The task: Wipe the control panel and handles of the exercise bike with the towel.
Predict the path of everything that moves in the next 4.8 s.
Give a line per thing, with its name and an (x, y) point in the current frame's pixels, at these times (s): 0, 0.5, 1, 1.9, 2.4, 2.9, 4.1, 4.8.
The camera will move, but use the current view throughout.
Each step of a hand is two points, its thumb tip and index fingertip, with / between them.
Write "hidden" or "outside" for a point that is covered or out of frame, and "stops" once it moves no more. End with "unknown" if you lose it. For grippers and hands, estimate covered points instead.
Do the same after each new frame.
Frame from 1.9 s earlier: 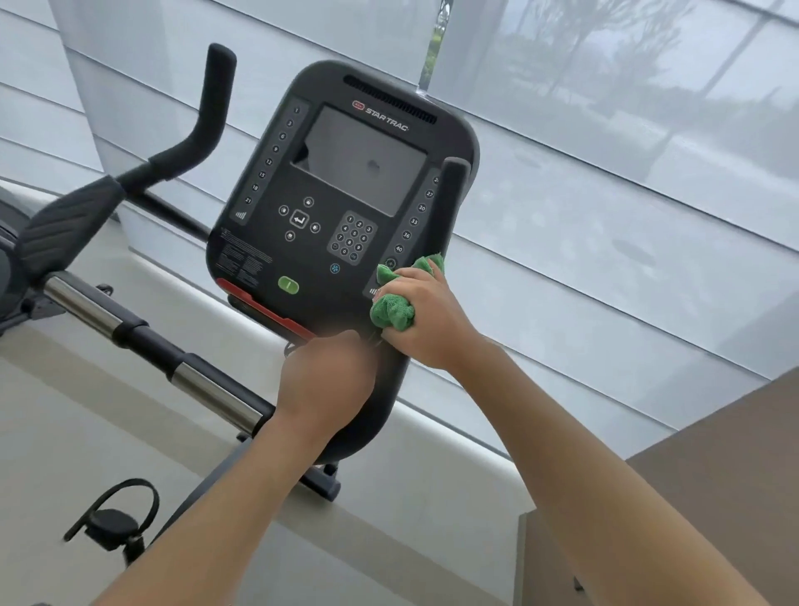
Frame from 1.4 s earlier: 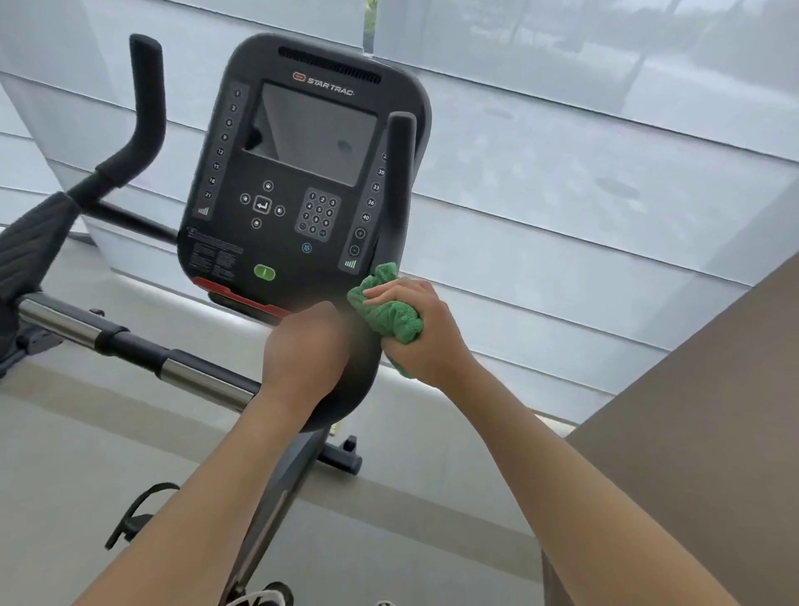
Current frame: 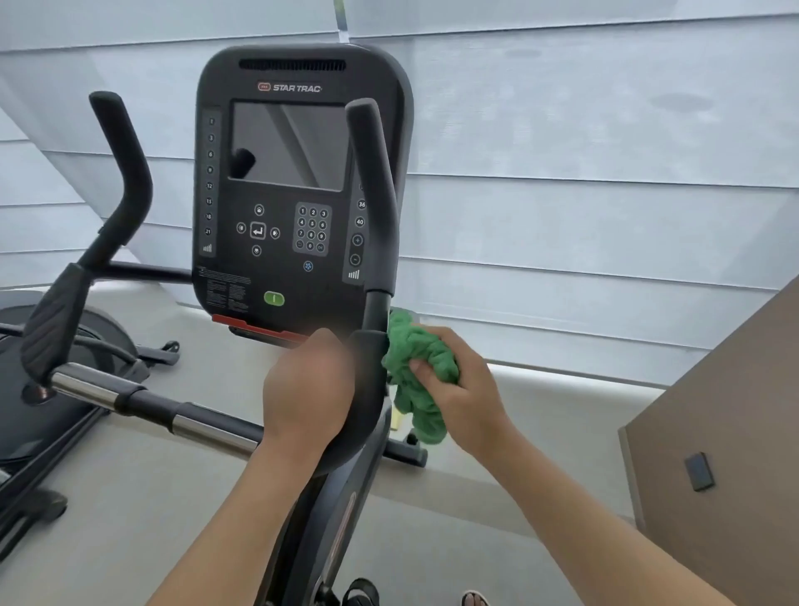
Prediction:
green towel: (416, 371) (408, 351) (403, 347) (367, 448) (307, 526) (330, 369) (328, 373) (360, 236)
left hand: (331, 348)/(338, 368) (332, 345)/(342, 366) (330, 345)/(341, 366) (252, 430)/(266, 442) (250, 435)/(264, 441) (244, 436)/(265, 433) (219, 449)/(239, 423) (291, 391)/(303, 397)
right hand: (414, 361)/(410, 338) (395, 361)/(402, 317) (394, 363)/(396, 321) (353, 465)/(376, 427) (304, 537)/(318, 495) (297, 385)/(315, 374) (329, 350)/(328, 316) (349, 266)/(352, 257)

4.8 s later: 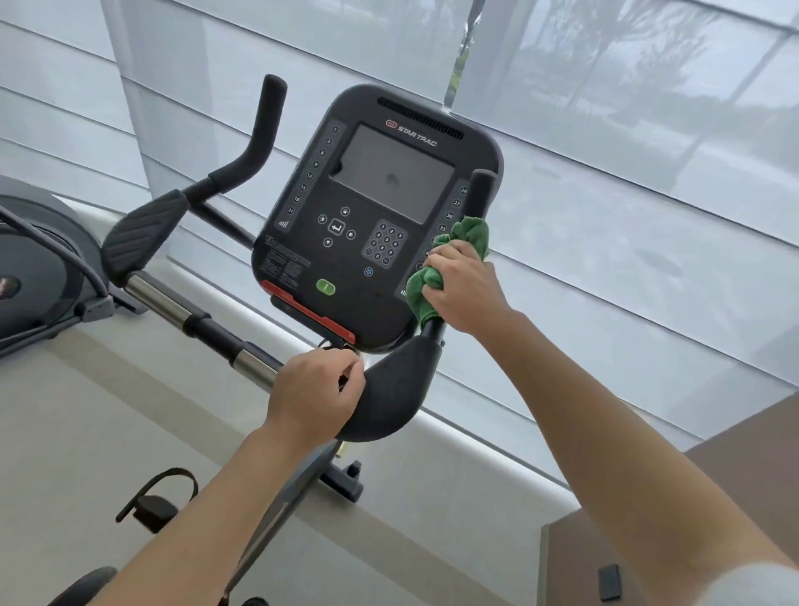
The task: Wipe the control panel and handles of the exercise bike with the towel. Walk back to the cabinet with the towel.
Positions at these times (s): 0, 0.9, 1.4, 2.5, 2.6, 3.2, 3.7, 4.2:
green towel: (444, 265) (375, 349) (242, 402) outside hidden hidden hidden hidden
left hand: (355, 363)/(354, 374) (269, 432)/(288, 399) (234, 438)/(216, 400) outside unknown
right hand: (428, 284)/(428, 278) (325, 384)/(323, 388) (231, 434)/(206, 416) outside unknown

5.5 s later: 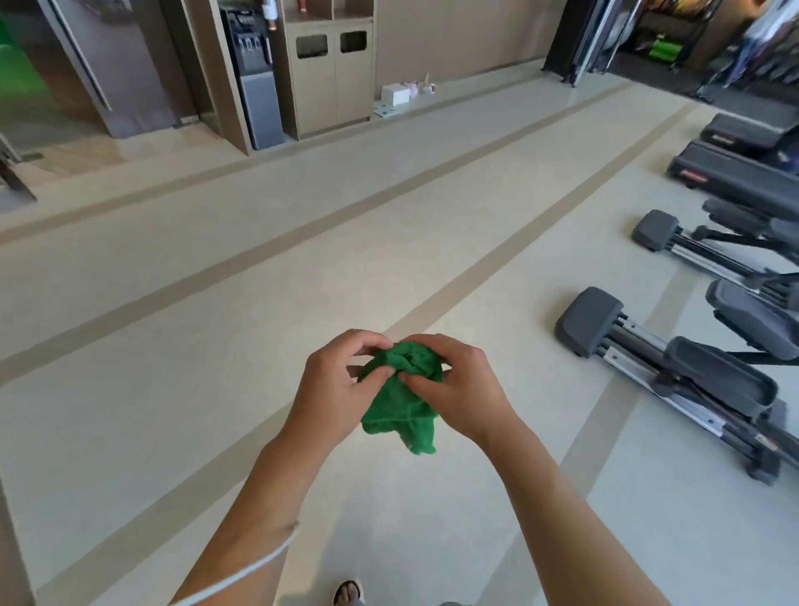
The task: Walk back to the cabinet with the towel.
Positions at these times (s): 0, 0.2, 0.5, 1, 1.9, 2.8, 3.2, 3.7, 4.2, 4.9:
green towel: (402, 394) (391, 343) (420, 286) (469, 197) (394, 125) (366, 82) (381, 65) (377, 61) (337, 37) (315, 25)
left hand: (386, 370)/(392, 350) (350, 325)/(351, 301) (330, 275)/(325, 252) (389, 183)/(383, 168) (330, 111)/(329, 103) (332, 75)/(333, 71) (361, 66)/(362, 61) (363, 61)/(364, 57) (320, 36)/(321, 32) (312, 30)/(309, 22)
right hand: (411, 378)/(401, 350) (407, 337)/(391, 307) (435, 276)/(424, 249) (478, 195)/(471, 174) (402, 120)/(398, 106) (365, 71)/(373, 70) (380, 55)/(386, 56) (376, 53)/(381, 52) (337, 31)/(342, 29) (315, 18)/(317, 14)

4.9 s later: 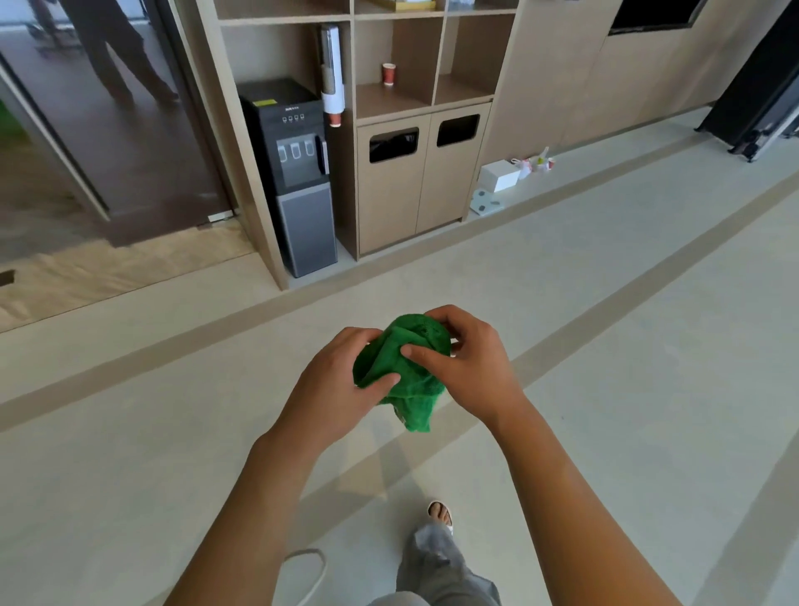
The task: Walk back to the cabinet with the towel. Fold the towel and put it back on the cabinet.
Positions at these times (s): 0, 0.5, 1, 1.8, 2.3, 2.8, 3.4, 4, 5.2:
green towel: (403, 366) (453, 250) (453, 219) (368, 125) (347, 98) (344, 58) (321, 23) outside (272, 15)
left hand: (392, 376)/(386, 340) (436, 248)/(438, 236) (438, 214)/(438, 202) (324, 122)/(328, 122) (305, 98)/(310, 99) (317, 60)/(321, 57) (309, 22)/(308, 18) outside outside
right hand: (407, 347)/(418, 329) (462, 244)/(465, 222) (463, 208)/(459, 194) (377, 116)/(377, 103) (353, 88)/(351, 76) (347, 49)/(346, 41) (320, 9)/(318, 2) outside outside

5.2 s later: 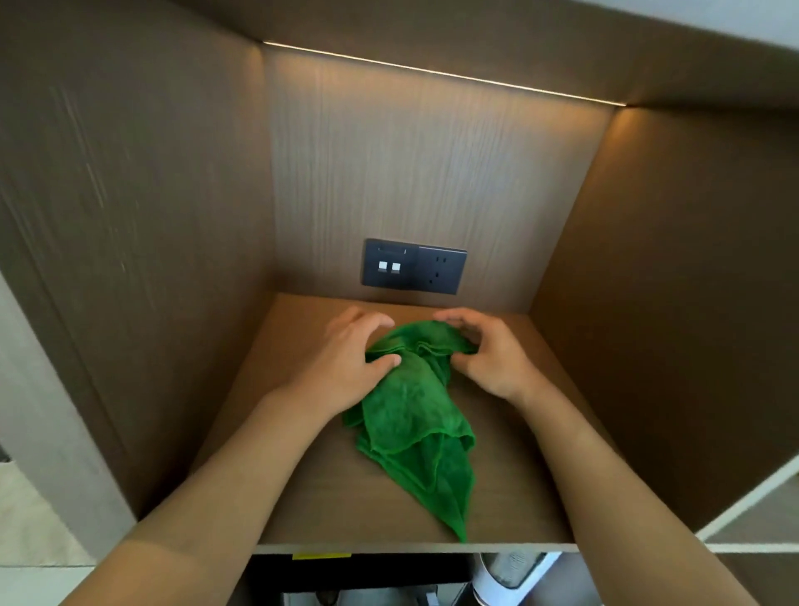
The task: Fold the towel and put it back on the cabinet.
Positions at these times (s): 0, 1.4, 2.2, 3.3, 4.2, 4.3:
green towel: (415, 412) (449, 424) (411, 540) (417, 517) (405, 541) (407, 542)
left hand: (400, 357)/(395, 322) (410, 377)/(411, 363) (389, 478)/(397, 426) (391, 448)/(360, 385) (374, 484)/(342, 403) (371, 480)/(341, 401)
right hand: (451, 360)/(436, 321) (458, 375)/(462, 356) (490, 405)/(482, 402) (466, 458)/(492, 401) (442, 458)/(470, 391) (450, 456)/(470, 388)

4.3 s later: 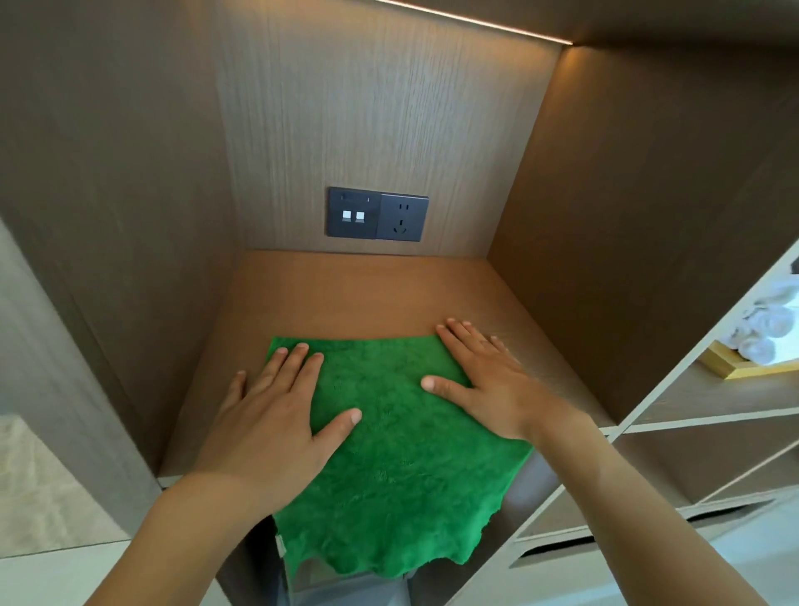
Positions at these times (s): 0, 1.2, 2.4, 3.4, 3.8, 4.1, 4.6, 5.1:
green towel: (393, 452) (398, 374) (397, 343) (430, 356) (419, 330) (438, 338) (429, 351) (433, 362)
left hand: (358, 401)/(321, 340) (360, 298)/(335, 270) (351, 389)/(363, 374) (353, 455)/(357, 449) (348, 214)/(356, 207) (346, 263)/(358, 247) (341, 404)/(348, 400) (384, 350)/(382, 345)
right hand: (427, 376)/(440, 321) (400, 310)/(409, 282) (486, 400)/(464, 388) (539, 426)/(525, 432) (510, 211)/(487, 210) (543, 263)/(525, 253) (552, 401)/(536, 399) (512, 365)/(490, 355)

